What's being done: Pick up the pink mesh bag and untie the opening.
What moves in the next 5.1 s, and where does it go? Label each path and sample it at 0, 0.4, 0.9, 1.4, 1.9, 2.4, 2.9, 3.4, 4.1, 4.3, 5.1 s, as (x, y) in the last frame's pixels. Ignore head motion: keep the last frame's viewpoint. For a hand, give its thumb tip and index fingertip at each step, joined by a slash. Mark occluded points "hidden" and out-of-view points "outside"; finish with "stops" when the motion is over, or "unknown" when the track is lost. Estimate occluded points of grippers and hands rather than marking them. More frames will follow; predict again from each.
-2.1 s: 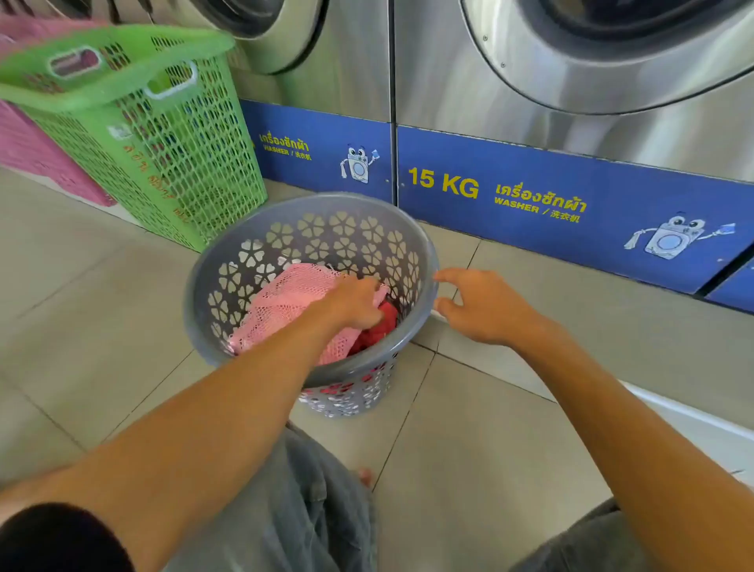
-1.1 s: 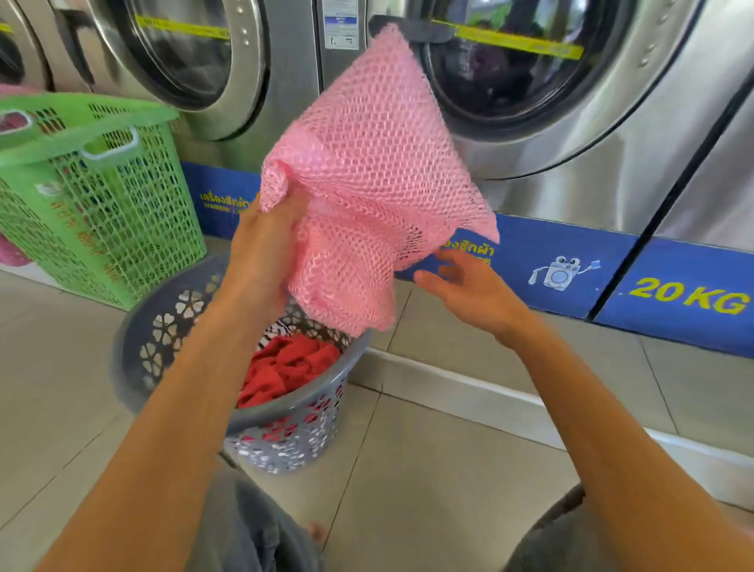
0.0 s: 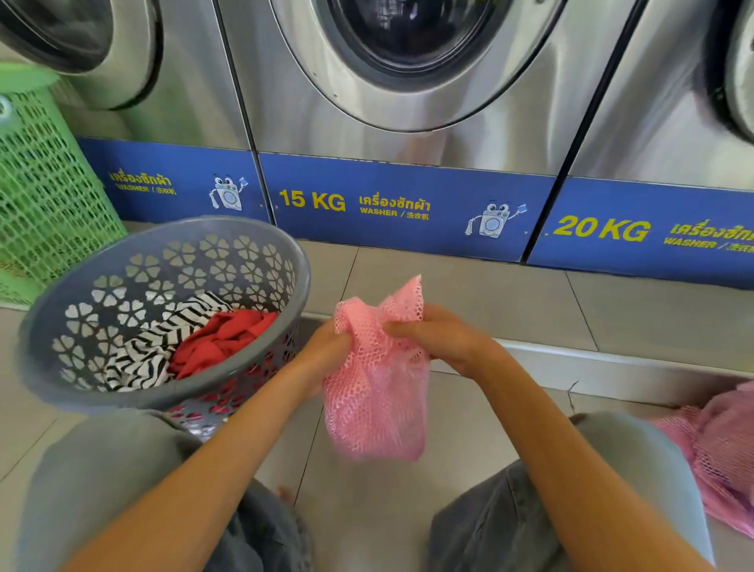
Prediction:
pink mesh bag: (377, 377) (385, 397) (375, 393) (366, 390) (362, 375) (358, 374) (366, 365) (391, 404) (366, 365) (361, 363) (383, 389)
left hand: (377, 330)/(384, 323) (384, 344)/(387, 333) (374, 317)/(381, 317) (367, 308)/(371, 299) (354, 278)/(348, 254) (356, 289)/(350, 305) (300, 285)/(291, 267) (394, 331)/(392, 318) (305, 261)/(311, 254) (307, 262)/(313, 255) (371, 353)/(369, 333)
right hand: (385, 326)/(379, 319) (398, 313)/(400, 326) (392, 335)/(377, 315) (378, 320)/(383, 310) (376, 294)/(373, 306) (379, 322)/(381, 334) (430, 326)/(425, 334) (409, 322)/(403, 336) (437, 352)/(459, 371) (444, 364)/(458, 377) (406, 312)/(421, 322)

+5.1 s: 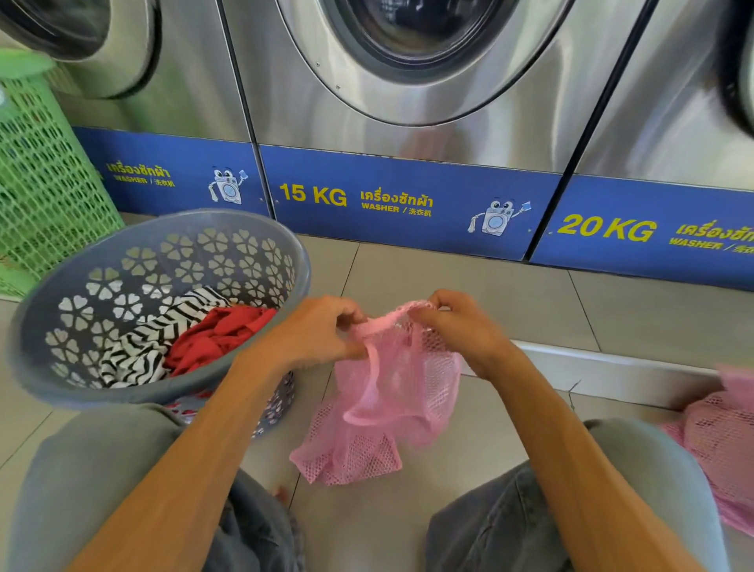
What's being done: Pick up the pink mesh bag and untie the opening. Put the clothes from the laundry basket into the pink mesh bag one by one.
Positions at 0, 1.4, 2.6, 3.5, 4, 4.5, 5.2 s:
pink mesh bag: (383, 389) (374, 411) (375, 388) (371, 375) (372, 384) (368, 386) (377, 388)
red garment with yellow trim: (217, 336) (217, 336) (217, 336) (217, 336) (240, 333) (236, 326) (259, 279)
left hand: (371, 352)/(370, 332) (346, 314)/(358, 315) (370, 317)/(362, 328) (365, 323)/(362, 303) (249, 341)/(253, 315) (232, 326)/(218, 323) (286, 233)/(295, 235)
right hand: (408, 311)/(423, 321) (390, 371)/(401, 341) (389, 334)/(385, 338) (380, 306)/(360, 273) (377, 311)/(366, 256) (379, 315)/(368, 274) (387, 312)/(372, 282)

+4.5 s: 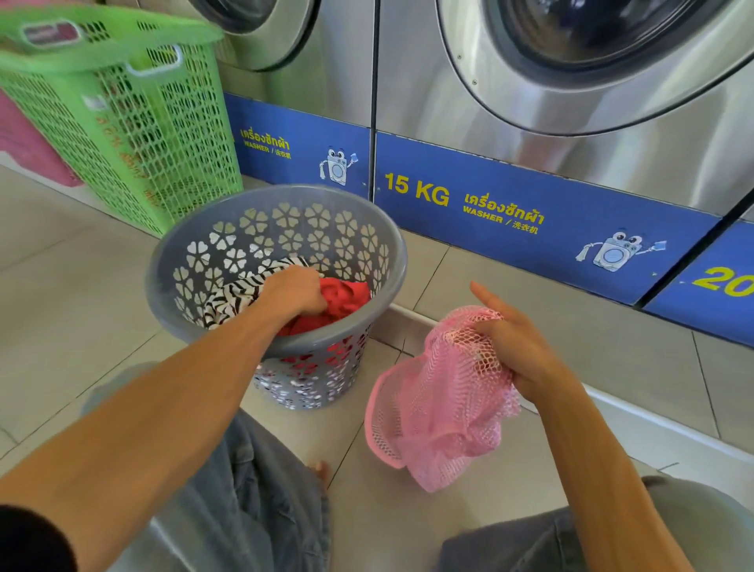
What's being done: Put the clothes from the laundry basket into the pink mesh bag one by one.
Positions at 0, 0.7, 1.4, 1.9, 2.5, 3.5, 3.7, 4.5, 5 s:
pink mesh bag: (443, 399) (453, 404) (455, 404) (459, 404) (465, 410) (461, 384) (467, 375) (476, 406) (459, 392)
red garment with yellow trim: (330, 303) (386, 269) (375, 298) (356, 210) (371, 317) (437, 433) (435, 410) (427, 412) (427, 412)
left hand: (323, 301)/(311, 296) (407, 225)/(416, 229) (375, 309)/(370, 297) (321, 173)/(338, 188) (365, 296)/(370, 302) (442, 374)/(447, 373) (427, 336)/(432, 351) (474, 362)/(461, 344) (463, 322)/(464, 328)
right hand: (472, 328)/(468, 283) (482, 328)/(472, 292) (492, 330)/(475, 293) (490, 328)/(470, 299) (491, 330)/(468, 304) (432, 337)/(417, 313) (447, 326)/(431, 313) (528, 333)/(535, 301) (494, 322)/(487, 290)

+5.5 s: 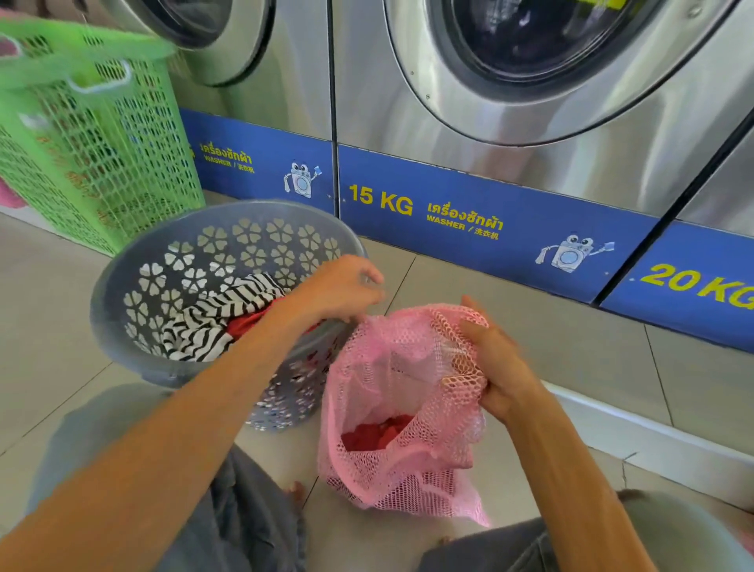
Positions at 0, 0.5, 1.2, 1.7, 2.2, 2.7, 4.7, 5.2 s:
pink mesh bag: (406, 407) (407, 417) (411, 417) (416, 420) (415, 417) (414, 416) (449, 428) (429, 440)
plain red garment: (250, 322) (296, 316) (301, 209) (331, 337) (335, 302) (324, 353) (421, 393) (395, 413)
left hand: (377, 292)/(385, 282) (310, 343)/(306, 299) (271, 171)/(293, 166) (377, 297)/(359, 289) (328, 257)/(340, 254) (381, 322)/(363, 290) (420, 363)/(409, 358) (436, 368)/(454, 320)
right hand: (452, 326)/(456, 298) (447, 321)/(448, 295) (461, 314)/(457, 294) (475, 317)/(469, 300) (466, 313)/(455, 307) (465, 313)/(452, 312) (491, 315)/(471, 323) (476, 320)/(459, 313)

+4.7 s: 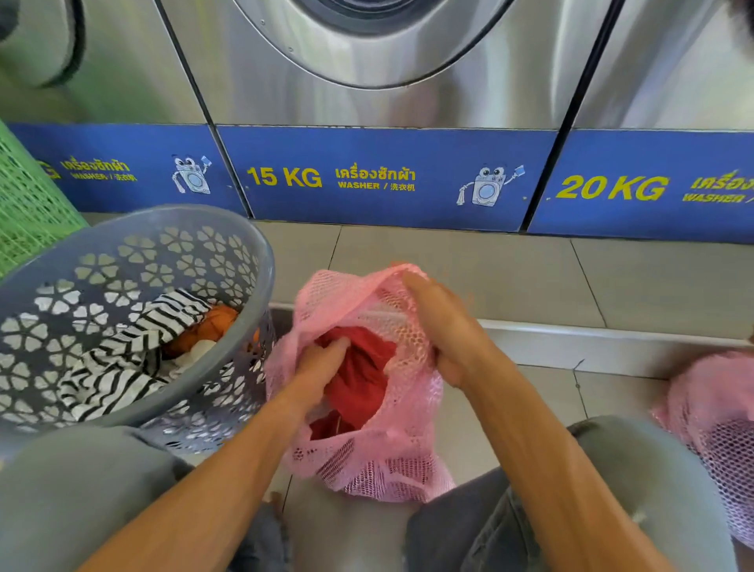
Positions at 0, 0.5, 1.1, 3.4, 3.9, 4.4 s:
pink mesh bag: (377, 407) (364, 422) (331, 421) (344, 410) (290, 519) (361, 398)
plain red garment: (359, 372) (327, 404) (327, 404) (327, 404) hidden hidden
black and white striped garment: (127, 357) (127, 357) (147, 370) hidden hidden (344, 383)
left hand: (353, 341)/(344, 338) (357, 346)/(367, 291) (194, 319)/(180, 278) unknown
right hand: (395, 277)/(377, 290) (381, 286)/(368, 282) (316, 279)/(317, 267) (361, 253)/(344, 276) (380, 288)/(360, 292) (377, 282)/(347, 298)

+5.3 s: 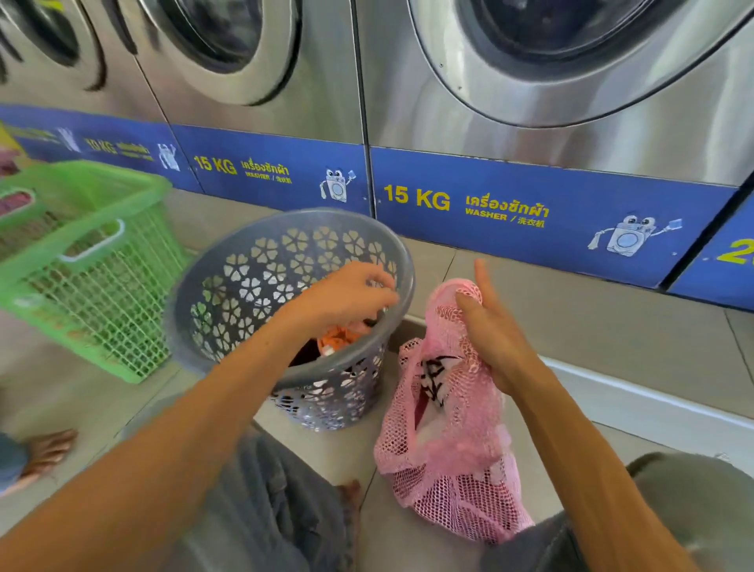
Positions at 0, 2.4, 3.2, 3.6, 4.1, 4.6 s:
pink mesh bag: (450, 430) hidden (511, 435) (495, 432) (491, 438) (479, 432)
orange garment: (338, 339) hidden (464, 450) (425, 450) (438, 443) (456, 432)

